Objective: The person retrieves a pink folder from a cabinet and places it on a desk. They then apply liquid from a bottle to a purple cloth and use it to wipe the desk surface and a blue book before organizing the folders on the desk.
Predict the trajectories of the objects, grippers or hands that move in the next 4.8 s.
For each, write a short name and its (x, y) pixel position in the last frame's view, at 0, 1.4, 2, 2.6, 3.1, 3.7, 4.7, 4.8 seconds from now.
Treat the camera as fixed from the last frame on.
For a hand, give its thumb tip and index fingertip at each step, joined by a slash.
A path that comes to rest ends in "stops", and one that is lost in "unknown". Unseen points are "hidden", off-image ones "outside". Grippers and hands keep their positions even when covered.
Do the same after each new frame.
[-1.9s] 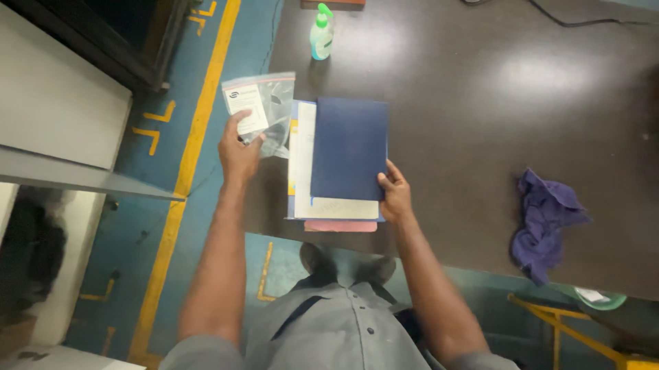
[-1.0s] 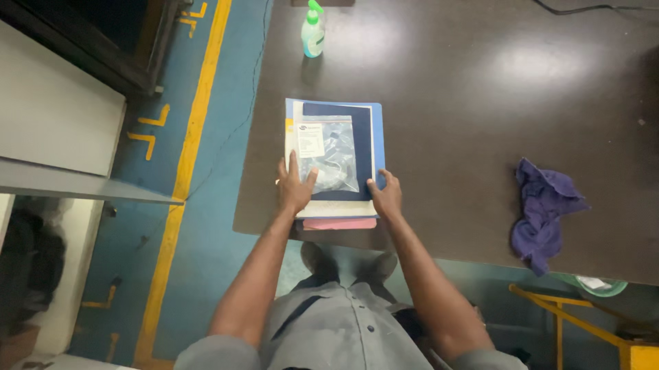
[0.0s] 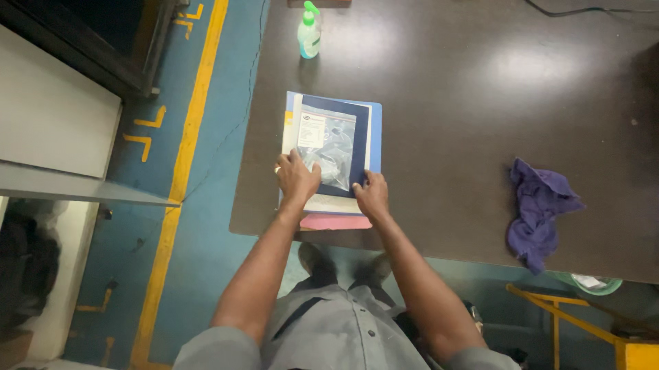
clear plastic zip bag with white label: (324, 148) (343, 141) (330, 130) (310, 147) stops
dark blue book: (334, 146) (337, 140) (414, 128) (409, 156) (436, 176) (409, 172) (414, 173) (414, 173)
stack of blue and pink folders with papers: (329, 157) (329, 157) (329, 157) (329, 157) (331, 157) (327, 153) (318, 152) (316, 152)
left hand: (316, 166)/(296, 154) (330, 147)/(323, 147) (311, 144)/(308, 145) (301, 161)/(279, 139) (378, 235)/(388, 192) (368, 226)/(381, 189) (285, 217)/(278, 181) (284, 216)/(277, 181)
right hand: (354, 185)/(366, 172) (360, 179)/(366, 167) (422, 160)/(435, 151) (430, 179)/(426, 171) (458, 196)/(459, 189) (434, 192)/(453, 172) (342, 226)/(347, 194) (341, 226)/(347, 193)

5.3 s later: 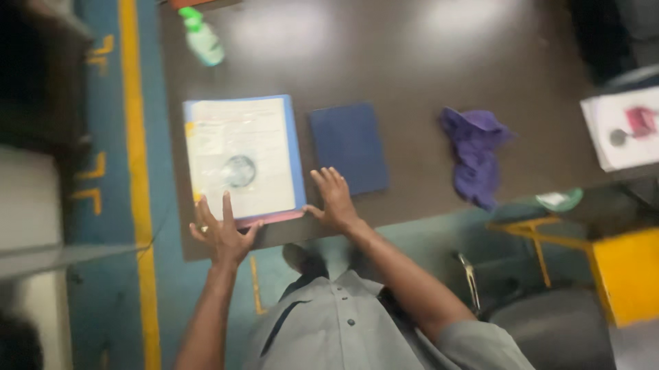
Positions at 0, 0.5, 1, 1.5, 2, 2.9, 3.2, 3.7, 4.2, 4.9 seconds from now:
purple cloth: (475, 153) (475, 153) (472, 160) (490, 149) (540, 76) (420, 232) (373, 221) (454, 139) (472, 144) (472, 142)
left hand: (261, 226)/(228, 194) (396, 201)/(397, 169) (476, 176)/(480, 150) (471, 169)/(464, 148) (465, 172)/(445, 133) (416, 232)/(399, 216) (387, 245)/(366, 227) (410, 226)/(400, 209) (375, 220)/(364, 209) (286, 283)/(283, 275)
right hand: (307, 209)/(317, 171) (459, 195)/(486, 168) (480, 206)/(477, 186) (488, 180)/(492, 153) (519, 97)/(539, 78) (439, 219)/(422, 214) (394, 252)/(387, 223) (457, 165)/(478, 146) (451, 161)/(477, 134) (384, 206)/(392, 181)

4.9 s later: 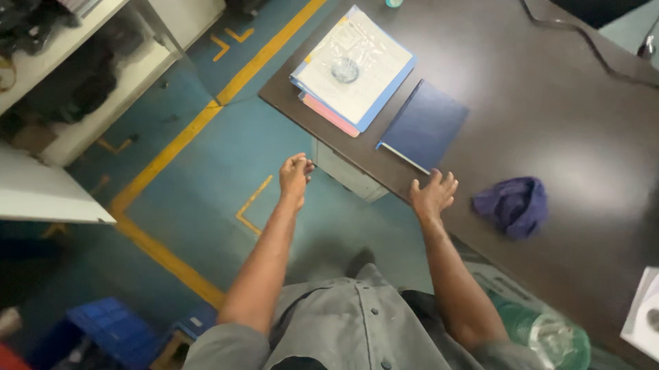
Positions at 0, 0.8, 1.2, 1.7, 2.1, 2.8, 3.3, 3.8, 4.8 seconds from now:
left hand: (303, 160)/(305, 155) (339, 162)/(346, 163) (348, 160)/(349, 160) (351, 156)/(352, 157) (348, 159)/(353, 161) (388, 254)/(387, 252) outside/(430, 369) (350, 254)/(362, 250) (216, 66)/(228, 60)
right hand: (414, 183)/(436, 170) (402, 159)/(427, 158) (400, 156)/(425, 154) (401, 158)/(425, 154) (403, 161)/(427, 157) (384, 318)/(406, 331) outside (403, 346)/(389, 341) (338, 107)/(331, 110)

